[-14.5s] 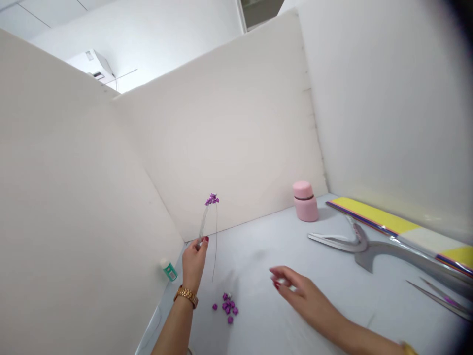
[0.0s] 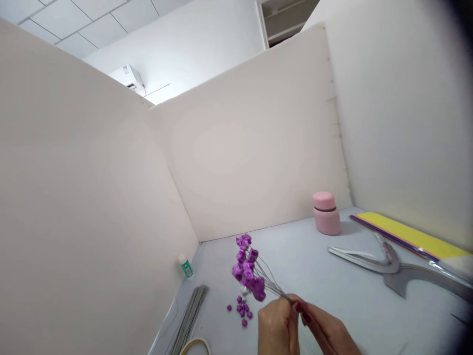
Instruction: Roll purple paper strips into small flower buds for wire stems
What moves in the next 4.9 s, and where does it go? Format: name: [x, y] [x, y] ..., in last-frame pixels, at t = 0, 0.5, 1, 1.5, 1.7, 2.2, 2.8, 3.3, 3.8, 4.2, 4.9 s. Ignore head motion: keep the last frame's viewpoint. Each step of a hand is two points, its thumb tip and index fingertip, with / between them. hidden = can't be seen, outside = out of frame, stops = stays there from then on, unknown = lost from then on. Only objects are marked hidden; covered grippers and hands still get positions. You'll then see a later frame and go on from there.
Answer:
bunch of purple flowers on wire stems: [270, 284] [229, 246] [219, 253] [220, 258] [221, 259] [217, 276] stops
left hand: [294, 300]/[310, 306] [217, 259]/[222, 254] [217, 265]/[213, 261] [218, 276]/[215, 272] [218, 277]/[215, 272] [248, 338]/[252, 330] outside outside outside outside [245, 327]/[248, 325]

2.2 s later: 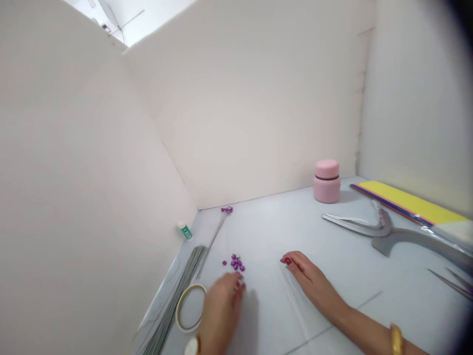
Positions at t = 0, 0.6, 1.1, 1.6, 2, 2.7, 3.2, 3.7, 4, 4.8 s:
small purple paper bud: hidden hidden hidden hidden hidden [236, 276] [287, 292] stops
left hand: [239, 285]/[242, 279] [270, 322]/[279, 325] [233, 309]/[236, 302] [267, 316]/[275, 323] [242, 311]/[249, 310] [237, 277]/[239, 275] [282, 299]/[285, 288] [286, 297]/[295, 293] [285, 302]/[284, 290] [284, 300]/[279, 285]
right hand: [288, 259]/[284, 266] [300, 321]/[291, 312] [304, 311]/[309, 323] [306, 307]/[312, 321] [306, 301]/[312, 316] [302, 293]/[307, 308] [287, 284]/[290, 300] [292, 282]/[296, 300] [291, 287]/[295, 301] [292, 287]/[290, 297]

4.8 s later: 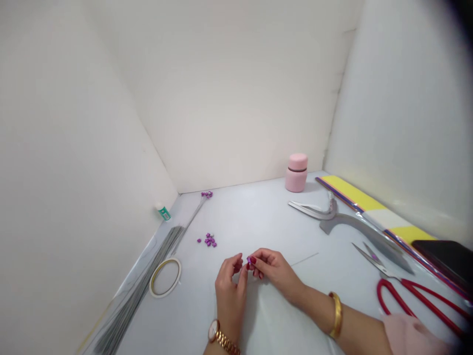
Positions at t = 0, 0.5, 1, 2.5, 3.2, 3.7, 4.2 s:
roll of white tape: [166, 277] [166, 277] [166, 277] [257, 285] [252, 270] [263, 257] [261, 254]
left hand: [244, 267]/[243, 256] [243, 266]/[248, 265] [244, 267]/[250, 269] [234, 279]/[236, 275] [235, 276]/[240, 279] [247, 263]/[248, 260] [242, 252]/[247, 263]
right hand: [252, 256]/[250, 264] [252, 260]/[245, 259] [251, 263]/[247, 268] [250, 278]/[245, 288] [257, 274]/[247, 276] [266, 253]/[255, 255] [263, 254]/[254, 256]

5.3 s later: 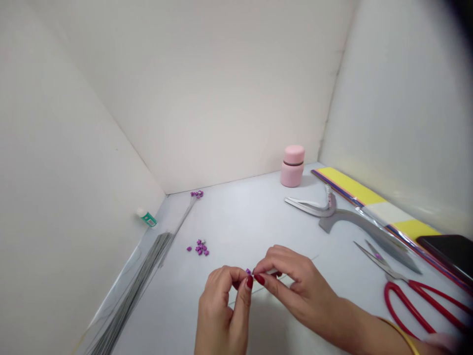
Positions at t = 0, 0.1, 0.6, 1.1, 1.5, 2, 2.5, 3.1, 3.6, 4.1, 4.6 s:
roll of white tape: [271, 273] [272, 270] [273, 250] [262, 270] [264, 273] [264, 274] [265, 275] [264, 275] [260, 270] [256, 268] [254, 261]
left hand: [247, 279]/[251, 291] [249, 275]/[252, 287] [249, 273]/[252, 272] [242, 268]/[243, 265] [246, 274]/[247, 271] [247, 279]/[249, 275] [247, 277]/[252, 274] [248, 278]/[251, 276] [247, 276]/[249, 277] [244, 270]/[247, 272] [246, 273]/[247, 271]
right hand: [262, 273]/[255, 282] [265, 270]/[258, 279] [270, 244]/[263, 251] [261, 265]/[256, 272] [257, 268]/[255, 274] [256, 268]/[254, 275] [256, 268]/[255, 276] [256, 267]/[254, 276] [256, 270]/[249, 272] [253, 269]/[246, 272] [253, 270]/[245, 268]

